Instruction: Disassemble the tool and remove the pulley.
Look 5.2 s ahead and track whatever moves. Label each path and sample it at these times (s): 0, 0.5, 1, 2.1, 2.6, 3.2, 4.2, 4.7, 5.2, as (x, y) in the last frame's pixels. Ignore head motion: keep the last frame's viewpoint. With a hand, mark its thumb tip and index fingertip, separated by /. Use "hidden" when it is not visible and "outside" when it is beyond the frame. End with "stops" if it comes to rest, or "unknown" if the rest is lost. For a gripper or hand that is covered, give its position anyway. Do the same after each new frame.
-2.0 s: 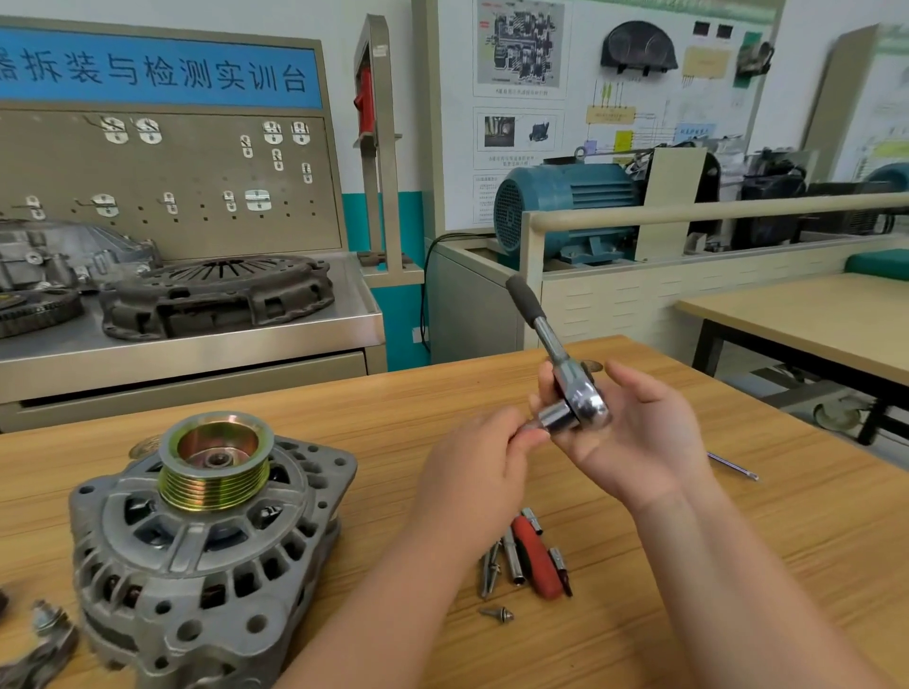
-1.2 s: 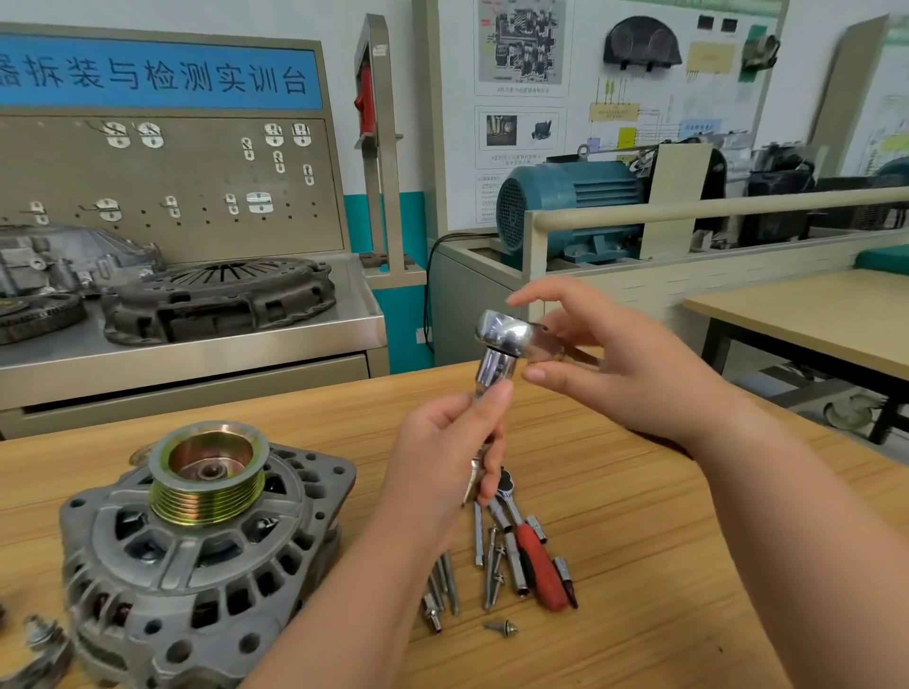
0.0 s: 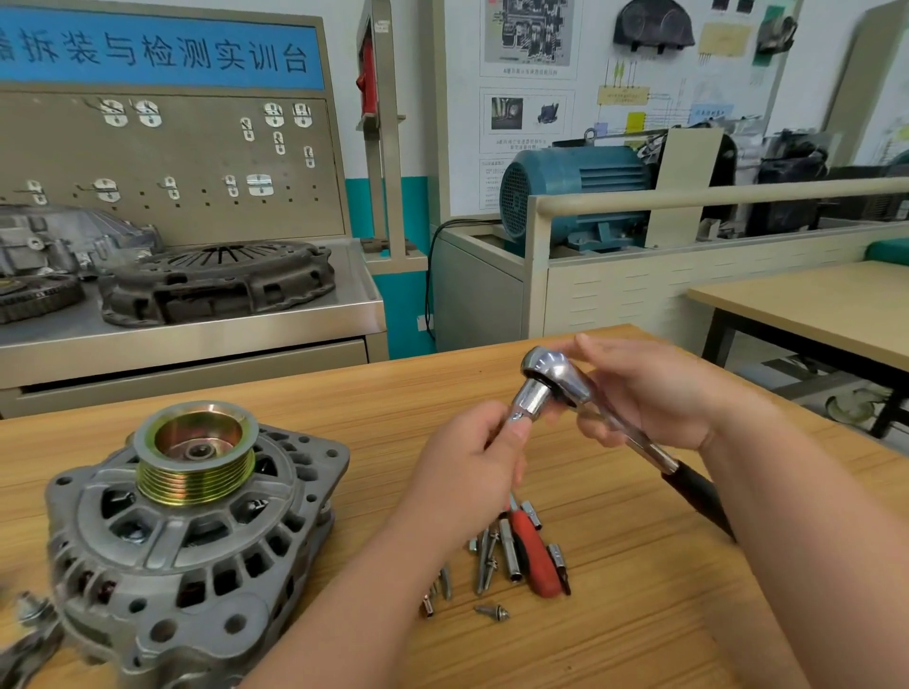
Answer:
large ratchet wrench with black grip: (632, 435) (655, 487) (681, 490) (590, 526) stops
chrome socket extension: (528, 403) (513, 403) (469, 378) (518, 351) (555, 424) (565, 464) (549, 515) stops
chrome socket: hidden hidden hidden (490, 468) (507, 438) (534, 458) (527, 466) stops
gold grooved pulley: (196, 452) (196, 452) (196, 452) (196, 452) (196, 452) (196, 452) (196, 452) (143, 454) (131, 450)
generator front housing with rotor: (195, 526) (195, 526) (195, 526) (195, 526) (195, 526) (195, 526) (195, 526) (175, 552) (169, 551)
generator rear housing: (170, 656) (170, 656) (170, 656) (170, 656) (170, 656) (170, 656) (170, 656) outside outside
left hand: (525, 416)/(536, 445) (514, 419)/(518, 445) (465, 384)/(490, 410) (494, 400)/(503, 426) (527, 438)/(530, 416) (541, 471)/(553, 419) (264, 393)/(298, 356) (99, 493)/(121, 444) (70, 504)/(115, 445)
right hand: (562, 345)/(525, 368) (545, 364)/(535, 388) (578, 356)/(573, 382) (535, 353)/(530, 340) (530, 423)/(546, 431) (527, 469)/(533, 445) (530, 464)/(542, 472) (89, 492)/(185, 403) (86, 474)/(184, 402)

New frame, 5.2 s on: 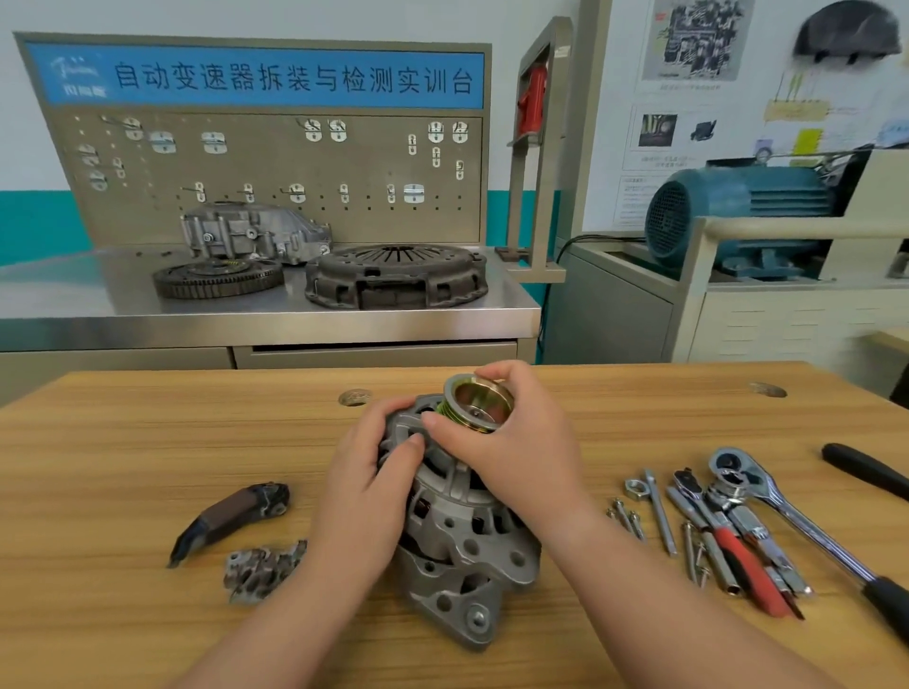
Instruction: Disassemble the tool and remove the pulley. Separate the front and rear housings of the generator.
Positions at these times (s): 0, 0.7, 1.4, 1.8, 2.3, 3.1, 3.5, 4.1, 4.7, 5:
gold grooved pulley: (477, 403) (458, 316) (555, 447) (572, 446) stops
generator front housing with rotor: (457, 490) (398, 472) (396, 468) (398, 469) (411, 475) (470, 488) (445, 497) (454, 482) (407, 413) (347, 431)
generator rear housing: (457, 590) (370, 588) (370, 587) (376, 589) (355, 404) (495, 633) (480, 642) (432, 633) stops
copper-wound stator ring: hidden hidden hidden hidden (374, 414) (502, 586) (480, 585) (431, 529) stops
left hand: (417, 437)/(427, 399) (334, 438)/(350, 400) (339, 431)/(315, 410) (347, 429)/(361, 432) (415, 491)/(395, 374) outside/(562, 516) (492, 597)/(394, 418) (473, 598)/(426, 439) (420, 537)/(372, 361) (354, 531)/(314, 380)
right hand: (419, 417)/(470, 374) (397, 321)/(440, 298) (537, 474)/(549, 418) (398, 389)/(412, 436) (467, 402)/(438, 443) (528, 439)/(491, 429) (484, 429)/(513, 451) (519, 436)/(493, 418) (486, 345)/(460, 332) (423, 342)/(409, 352)

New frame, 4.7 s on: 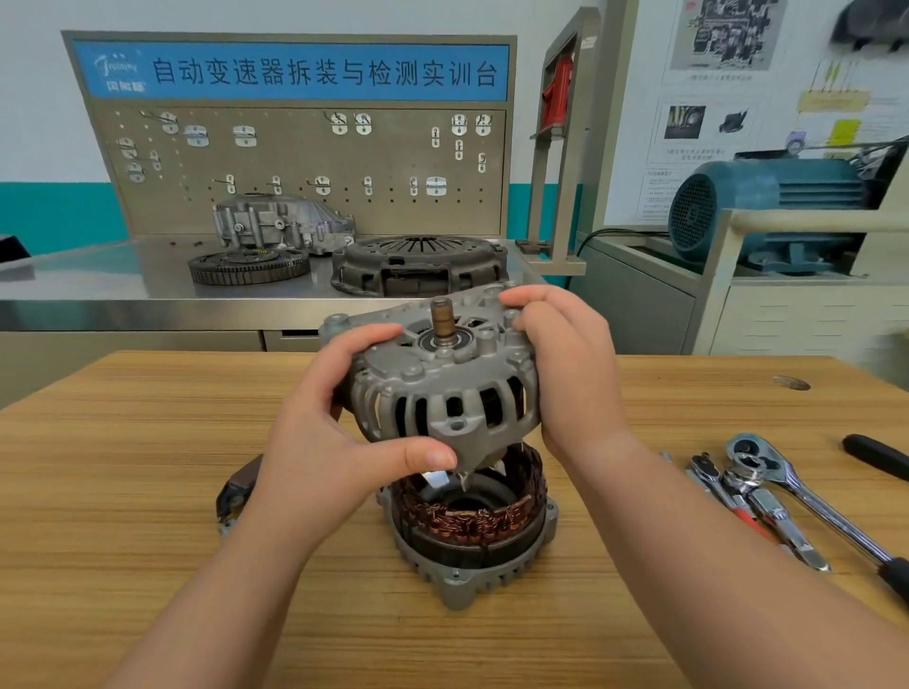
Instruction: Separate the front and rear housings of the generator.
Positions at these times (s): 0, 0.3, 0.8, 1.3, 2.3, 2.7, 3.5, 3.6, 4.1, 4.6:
generator front housing with rotor: (443, 376) (360, 402) (231, 390) (78, 664) (102, 649) (111, 521) (98, 462) (114, 501) (122, 565) (183, 505)
left hand: (459, 477)/(413, 328) (398, 474)/(360, 345) (291, 428)/(268, 332) (82, 647)/(124, 540) (126, 631)/(149, 538) (90, 505)/(112, 462) (18, 417)/(85, 407) (45, 430)/(110, 434) (43, 473)/(116, 515) (110, 455)/(140, 442)
right hand: (515, 319)/(491, 307) (457, 315)/(442, 326) (380, 261)/(394, 273) (236, 437)/(266, 482) (208, 574)/(283, 465) (142, 423)/(253, 405) (75, 345)/(152, 360) (73, 372)/(169, 394) (134, 459)/(180, 483) (231, 376)/(248, 377)

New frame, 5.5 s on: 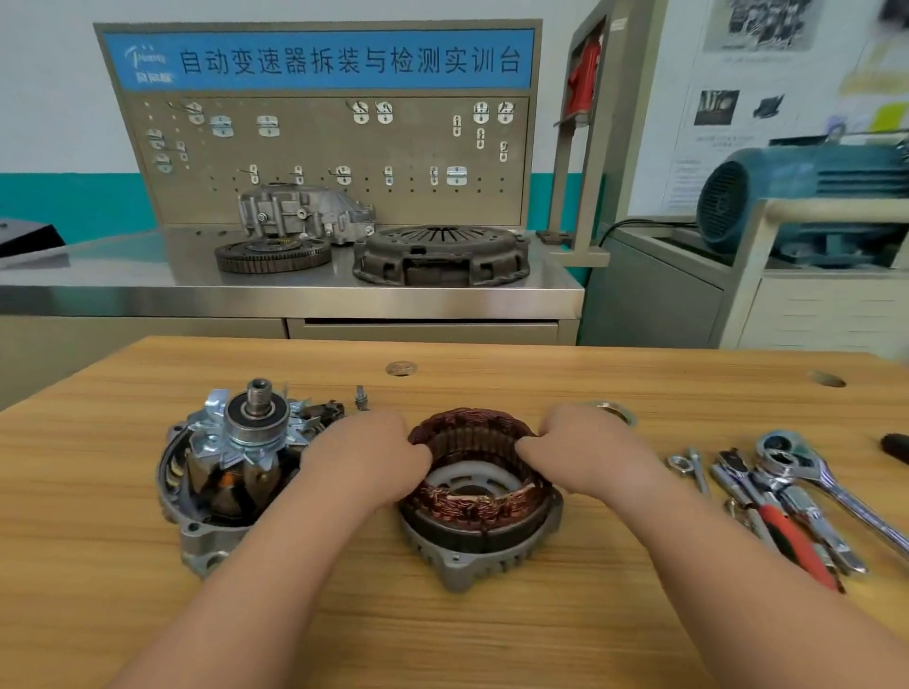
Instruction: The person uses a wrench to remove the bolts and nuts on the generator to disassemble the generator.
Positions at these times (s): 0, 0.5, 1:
copper-wound stator ring: (476, 476) (444, 417) (605, 483)
left hand: (415, 439)/(396, 466) (377, 372)/(357, 408) (522, 426)/(493, 439)
right hand: (518, 438)/(547, 468) (489, 374)/(524, 408) (638, 427)/(686, 467)

